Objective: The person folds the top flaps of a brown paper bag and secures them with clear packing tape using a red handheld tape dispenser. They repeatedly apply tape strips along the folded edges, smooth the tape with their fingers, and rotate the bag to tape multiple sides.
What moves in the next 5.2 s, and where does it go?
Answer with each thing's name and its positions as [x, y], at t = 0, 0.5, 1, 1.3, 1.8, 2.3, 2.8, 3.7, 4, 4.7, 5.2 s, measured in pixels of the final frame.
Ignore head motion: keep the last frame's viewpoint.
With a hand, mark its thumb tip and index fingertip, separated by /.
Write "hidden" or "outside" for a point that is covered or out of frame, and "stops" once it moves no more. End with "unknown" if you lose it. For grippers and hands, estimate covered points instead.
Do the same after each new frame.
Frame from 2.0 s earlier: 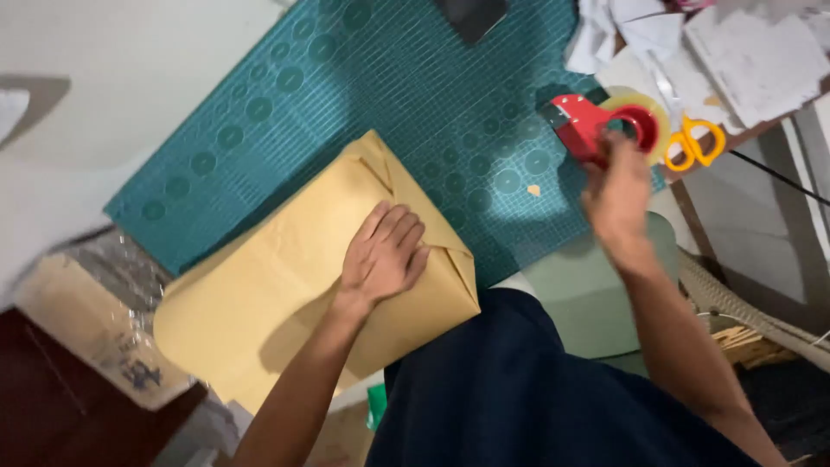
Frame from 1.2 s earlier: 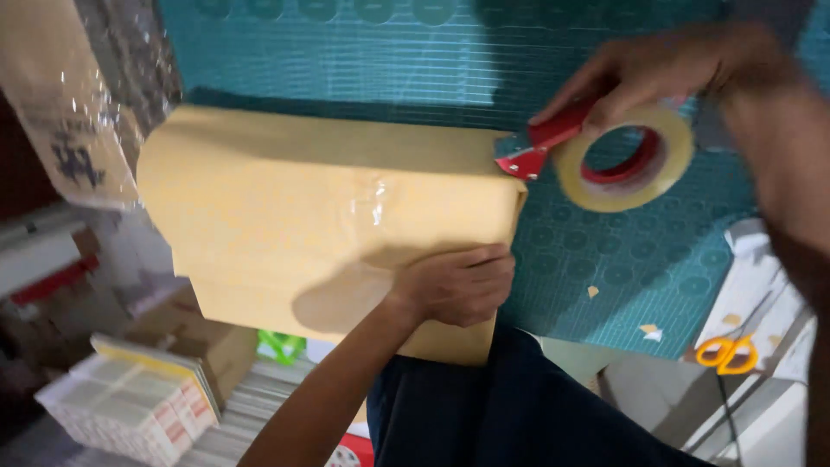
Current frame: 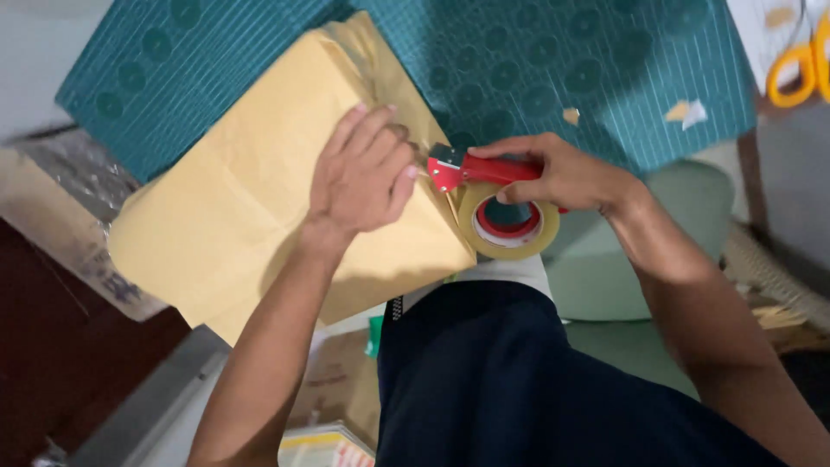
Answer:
brown paper-wrapped package: [292, 195] [307, 196] [336, 218] [318, 193] [322, 198] [322, 198] [322, 198] [322, 198] [321, 169] [287, 177] [296, 183]
red tape dispenser with clear tape roll: [499, 201] [513, 317] [481, 315] [483, 323] [532, 301] [520, 98] outside [524, 233] [492, 266] [475, 284] [525, 312]
left hand: [416, 169]/[406, 158] [413, 171]/[404, 163] [502, 306]/[506, 263] [463, 269]/[466, 242] [529, 299]/[532, 264] [459, 13]/[466, 31] [263, 51]/[273, 79] outside [502, 246]/[505, 221] [481, 246]/[487, 216] [471, 252]/[456, 224]
right hand: [498, 195]/[468, 155] [520, 316]/[509, 274] [482, 313]/[462, 270] [474, 320]/[446, 297] [512, 338]/[539, 298] [522, 147]/[530, 63] outside [530, 236]/[511, 201] [494, 271]/[497, 234] [467, 271]/[462, 254] [524, 323]/[526, 281]

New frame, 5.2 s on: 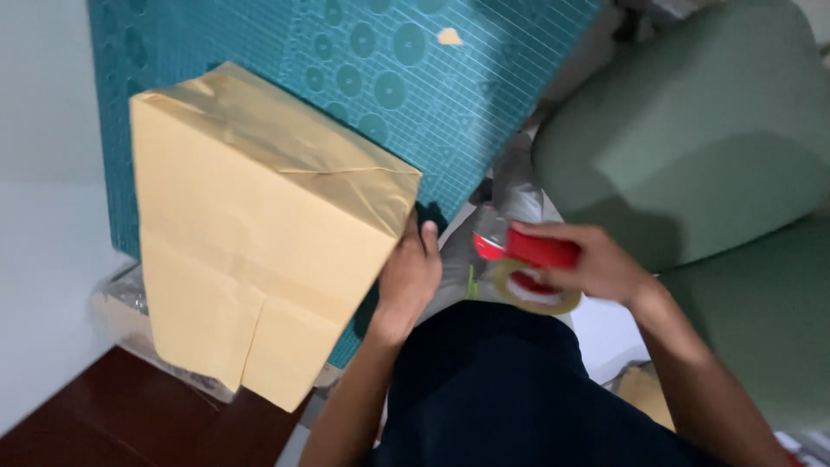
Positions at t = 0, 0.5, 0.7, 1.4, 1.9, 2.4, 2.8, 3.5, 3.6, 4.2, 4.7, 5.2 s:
brown paper-wrapped package: [259, 227] [196, 213] [196, 213] [303, 252] [254, 197] [260, 221] [258, 227] [258, 227] [258, 227] [258, 227] [266, 223] [162, 201]
red tape dispenser with clear tape roll: [532, 266] [448, 166] [309, 46] [345, 80] [506, 239] [500, 272] [418, 117] [278, 25] [329, 51] [497, 253] [504, 260] [416, 118]
left hand: [431, 221]/[412, 201] [339, 148]/[371, 126] [211, 12]/[233, 14] [217, 157]/[207, 174] [257, 97]/[259, 62] [465, 227]/[425, 220] [306, 64]/[333, 71] [117, 124]/[111, 138] [160, 147]/[165, 150] [221, 114]/[212, 82] [460, 238]/[436, 237] [320, 87]/[336, 78]
right hand: [535, 280]/[518, 230] [466, 211]/[439, 158] [349, 92]/[292, 9] [334, 84]/[319, 67] [515, 240]/[476, 209] [485, 284]/[462, 255] [444, 150]/[400, 94] [257, 15]/[233, 6] [319, 56]/[298, 46] [504, 265]/[479, 223] [475, 253]/[468, 248] [441, 160]/[401, 99]

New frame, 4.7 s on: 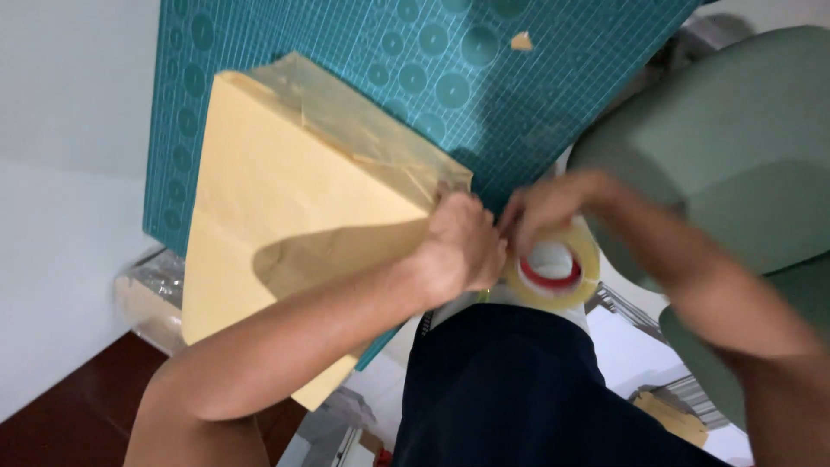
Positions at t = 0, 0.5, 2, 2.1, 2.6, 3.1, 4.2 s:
brown paper-wrapped package: [311, 214] [245, 176] [280, 213] [292, 212] [284, 243] [279, 237] [318, 229]
red tape dispenser with clear tape roll: [547, 266] [493, 115] [511, 202] [543, 236] [532, 307] [518, 172] [359, 66]
left hand: [508, 240]/[479, 239] [417, 75]/[427, 69] [359, 138]/[364, 151] [365, 145]/[367, 151] [477, 259]/[464, 255] [403, 241]/[377, 189] [420, 255]/[383, 201]
right hand: [520, 257]/[509, 252] [511, 158]/[486, 94] [504, 199]/[465, 170] [542, 234]/[500, 202] [508, 295]/[482, 290] [543, 180]/[532, 105] [370, 62]/[366, 15]

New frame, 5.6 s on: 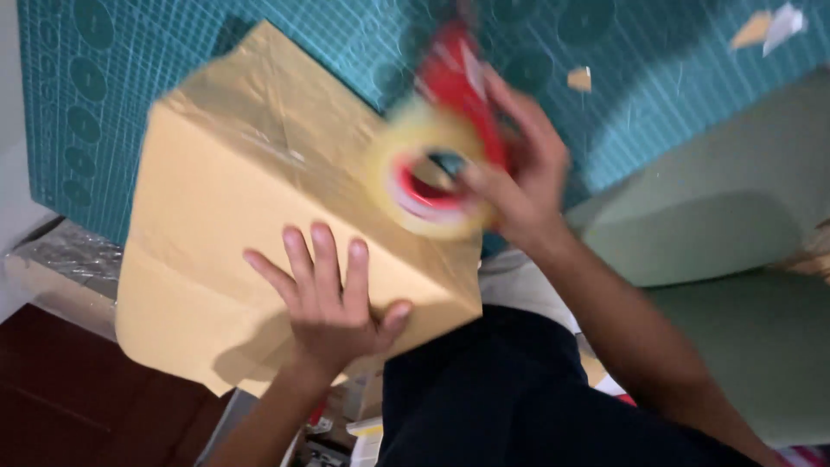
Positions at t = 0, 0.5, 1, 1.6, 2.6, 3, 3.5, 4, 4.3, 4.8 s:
brown paper-wrapped package: [285, 221] [278, 217] [260, 206] [262, 221] [268, 216] [279, 222] [312, 256] [343, 218] [327, 190] [333, 229]
red tape dispenser with clear tape roll: [438, 143] [479, 193] [478, 297] [446, 296] [460, 284] [470, 282] [567, 19] [517, 93] stops
left hand: [408, 307]/[356, 243] [408, 306]/[347, 245] [403, 293]/[347, 238] [400, 297]/[353, 245] [406, 297]/[361, 247] [401, 293]/[341, 247] [303, 348]/[263, 306] [315, 405]/[318, 381] [254, 366]/[237, 384] [126, 258]/[178, 256]
right hand: [468, 168]/[491, 83] [508, 213]/[546, 137] [498, 331]/[515, 286] [462, 326]/[490, 297] [480, 311]/[499, 279] [486, 305]/[514, 264] [567, 76]/outside [397, 78]/[377, 7] [337, 180]/[339, 120] [395, 325]/[400, 276]

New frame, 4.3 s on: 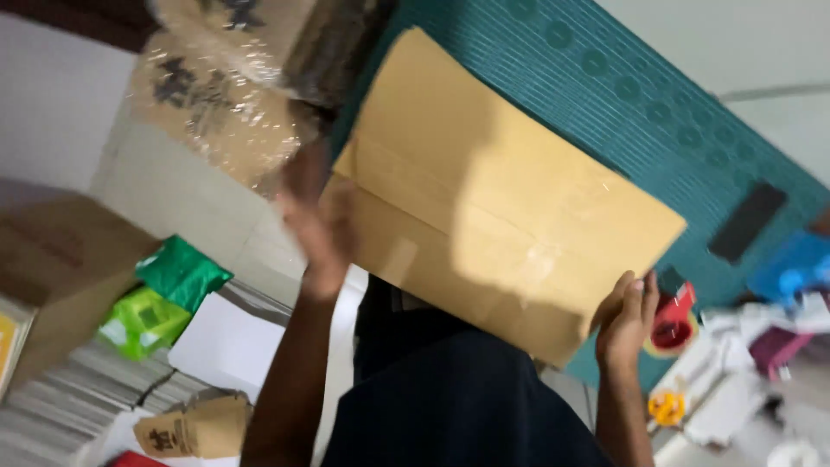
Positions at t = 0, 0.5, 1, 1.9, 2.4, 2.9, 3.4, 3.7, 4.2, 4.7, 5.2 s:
brown paper-wrapped package: [499, 208] [475, 219] [533, 235] [521, 211] [507, 199] [509, 189] [493, 177] [503, 168] [501, 163] [509, 171] [506, 180]
left hand: [346, 185]/[305, 164] [558, 126]/[514, 135] [467, 276]/[456, 265] [560, 322]/[617, 311] [522, 304]/[575, 315] [545, 319]/[553, 315] [528, 289]/[552, 288] [506, 278]/[545, 286] [488, 299]/[521, 282] [513, 283]/[538, 287] [450, 313]/[464, 301]
right hand: [637, 284]/[652, 275] [555, 337]/[548, 314] [689, 196]/[687, 222] [548, 367]/[523, 348] [551, 301]/[525, 300] [543, 279]/[523, 278] [491, 324]/[500, 327] [446, 323]/[455, 317] [497, 295]/[495, 301] [442, 319]/[474, 308] [430, 352]/[435, 344]

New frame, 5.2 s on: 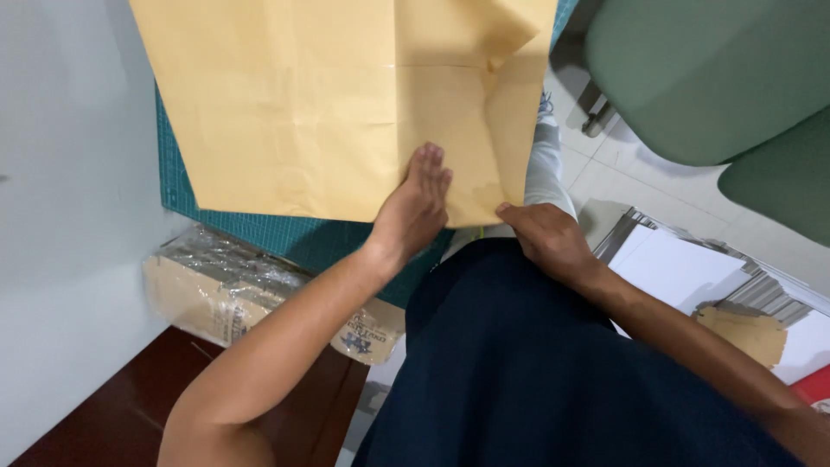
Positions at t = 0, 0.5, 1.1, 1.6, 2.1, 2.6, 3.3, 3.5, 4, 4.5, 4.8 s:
brown paper-wrapped package: [350, 97] [343, 90] [336, 85] [335, 74] [335, 84] [335, 81] [332, 86] [335, 88] [319, 90] [315, 91] [309, 82]
left hand: [445, 206]/[444, 176] [447, 202]/[428, 170] [441, 161]/[414, 154] [444, 163]/[444, 136] [432, 159]/[425, 148] [439, 156]/[428, 124] [434, 155]/[426, 112] [434, 154]/[425, 116] [434, 147]/[426, 123] [427, 123]/[415, 82] [422, 134]/[419, 92]
right hand: [509, 217]/[499, 211] [491, 146]/[490, 145] [436, 104]/[433, 104] [453, 96]/[437, 99] [441, 153]/[437, 137] [427, 169]/[428, 149] [460, 35]/outside [473, 54]/[454, 14] [424, 123]/[411, 63] [447, 176]/[428, 160] [396, 42]/outside

